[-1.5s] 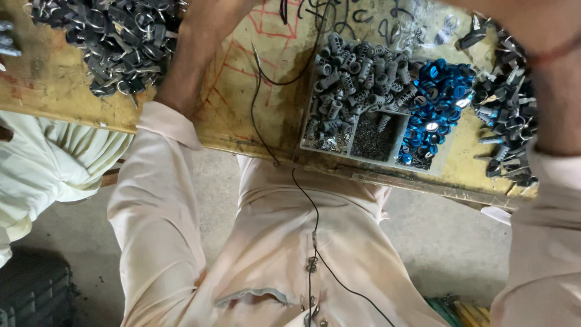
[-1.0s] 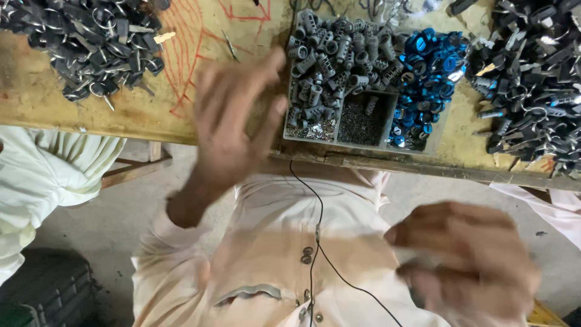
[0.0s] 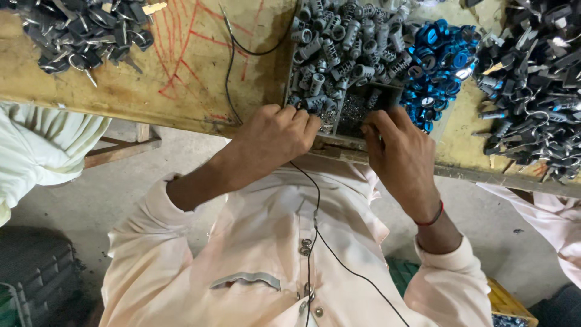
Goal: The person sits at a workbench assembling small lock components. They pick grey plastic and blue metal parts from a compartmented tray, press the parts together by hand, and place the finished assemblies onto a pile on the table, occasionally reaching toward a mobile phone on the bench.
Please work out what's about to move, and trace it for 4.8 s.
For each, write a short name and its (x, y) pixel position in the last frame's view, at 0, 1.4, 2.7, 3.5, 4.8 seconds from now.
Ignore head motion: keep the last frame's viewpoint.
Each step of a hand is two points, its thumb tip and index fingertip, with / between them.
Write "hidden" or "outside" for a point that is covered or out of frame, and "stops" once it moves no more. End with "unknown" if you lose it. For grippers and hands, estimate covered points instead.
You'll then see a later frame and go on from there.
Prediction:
tiny metal lock shutter: hidden (369, 139) hidden hidden (373, 160)
left hand: (296, 132)/(298, 130) (354, 144)/(360, 133) (347, 168)/(350, 162) (355, 160)/(358, 154) (363, 161)/(369, 154)
right hand: (365, 128)/(369, 125) (380, 141)/(369, 141) (415, 155)/(419, 150) (420, 138)/(429, 139) (378, 163)/(384, 157)

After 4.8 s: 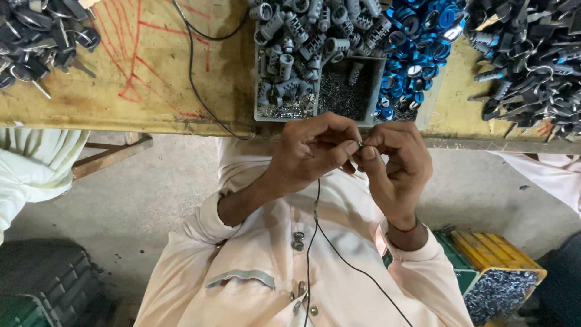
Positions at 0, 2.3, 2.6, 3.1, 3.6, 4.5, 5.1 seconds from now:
tiny metal lock shutter: (360, 144) (343, 144) (343, 147) (343, 147) (341, 146) (341, 160) (340, 167)
right hand: (366, 145)/(371, 139) (346, 152)/(351, 146) (345, 156)/(351, 148) (345, 155)/(351, 148) (343, 154)/(350, 147) (343, 166)/(350, 154) (341, 173)/(348, 165)

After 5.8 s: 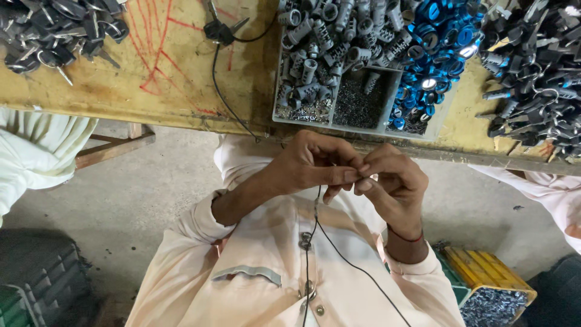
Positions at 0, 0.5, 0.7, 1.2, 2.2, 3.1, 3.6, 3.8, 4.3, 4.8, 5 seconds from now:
grey lock cylinder: (370, 83) (370, 83) (370, 83) (370, 83) (371, 143) (365, 146) (366, 144) (364, 146) (368, 157) (354, 154) (357, 152)
tiny metal lock shutter: (360, 175) (361, 173) (356, 170) (347, 144) hidden hidden hidden hidden hidden hidden hidden
left hand: (351, 175)/(360, 173) (353, 170)/(360, 169) (348, 172)/(353, 169) (339, 146)/(343, 142) (357, 144)/(356, 143) (360, 146)/(356, 144) (352, 140)/(352, 141) (356, 145)/(350, 142) (359, 158)/(349, 158) (347, 164)/(350, 152) (350, 152)/(357, 145)
right hand: (360, 181)/(367, 169) (365, 174)/(373, 160) (369, 173)/(375, 157) (381, 105)/(387, 104) (372, 145)/(374, 133) (380, 157)/(371, 138) (374, 145)/(377, 136) (374, 145)/(375, 140) (372, 158)/(377, 150) (381, 151)/(386, 141) (396, 110)/(400, 109)

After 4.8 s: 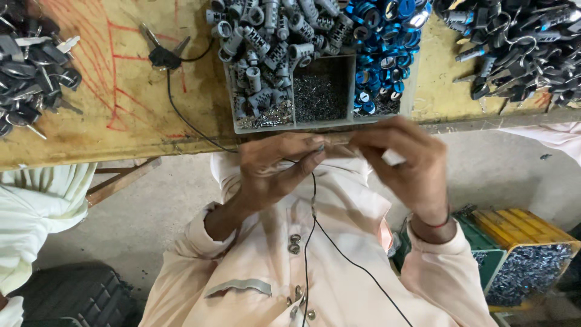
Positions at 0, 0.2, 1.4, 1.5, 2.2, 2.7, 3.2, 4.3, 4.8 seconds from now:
grey lock cylinder: (320, 147) (324, 144) (340, 131) (343, 136) (343, 151) (332, 154) (328, 133) (417, 128) (415, 127)
blue metal lock cap: hidden hidden (378, 118) (362, 135) (348, 149) (341, 156) (337, 136) hidden (422, 128)
left hand: (321, 157)/(321, 145) (325, 144)/(328, 136) (336, 148)/(336, 136) (335, 150)/(337, 138) (335, 167)/(349, 151) (336, 160)/(344, 146) (331, 137)/(339, 124) (412, 141)/(420, 123) (411, 134)/(416, 104)
right hand: (354, 136)/(356, 126) (366, 90)/(370, 87) (379, 118)/(375, 101) (372, 133)/(366, 114) (357, 154)/(367, 131) (423, 122)/(408, 115) outside (437, 124)/(433, 98) (439, 116)/(438, 87)

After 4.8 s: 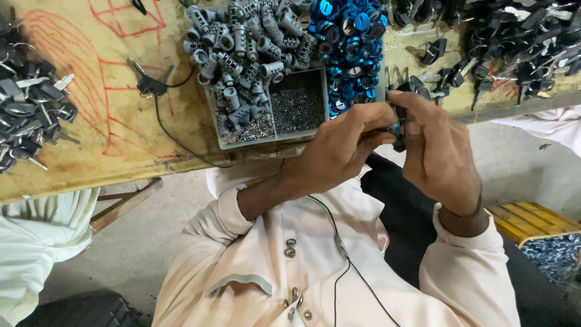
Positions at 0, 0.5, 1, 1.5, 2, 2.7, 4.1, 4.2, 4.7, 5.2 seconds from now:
tangled bunch of keys with lock cylinders: hidden hidden hidden hidden hidden hidden (437, 38) (437, 38) (437, 38) (453, 29)
left hand: (388, 137)/(388, 108) (328, 142)/(335, 129) (327, 145)/(333, 138) (318, 151)/(325, 145) (320, 152)/(326, 145) (319, 148)/(326, 142) (323, 144)/(330, 138) (324, 147)/(331, 142) (324, 144)/(331, 139) (318, 147)/(326, 142)
right hand: (410, 117)/(404, 92) outside (434, 97)/(457, 74) (442, 105)/(472, 79) (430, 106)/(483, 72) (485, 38)/(491, 16) (437, 60)/(433, 71) (451, 58)/(445, 68) (487, 47)/(481, 47) (430, 44)/(458, 17)

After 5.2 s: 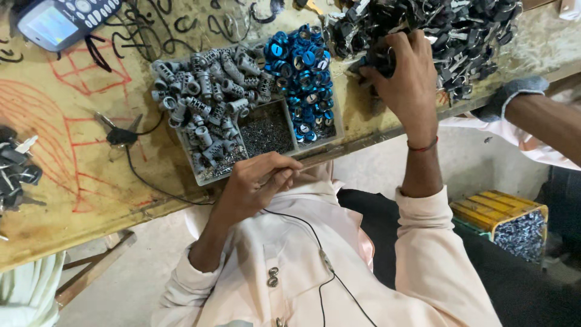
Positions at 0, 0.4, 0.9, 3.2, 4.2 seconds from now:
tangled bunch of keys with lock cylinders: (383, 58) (452, 59) (452, 44) hidden hidden
left hand: (290, 171)/(297, 166) (287, 172)/(294, 167) (283, 170)/(291, 167) (281, 168)/(288, 165) (288, 190)/(296, 183)
right hand: (368, 71)/(384, 48) (505, 46)/(503, 46) (569, 35)/(558, 37) unknown

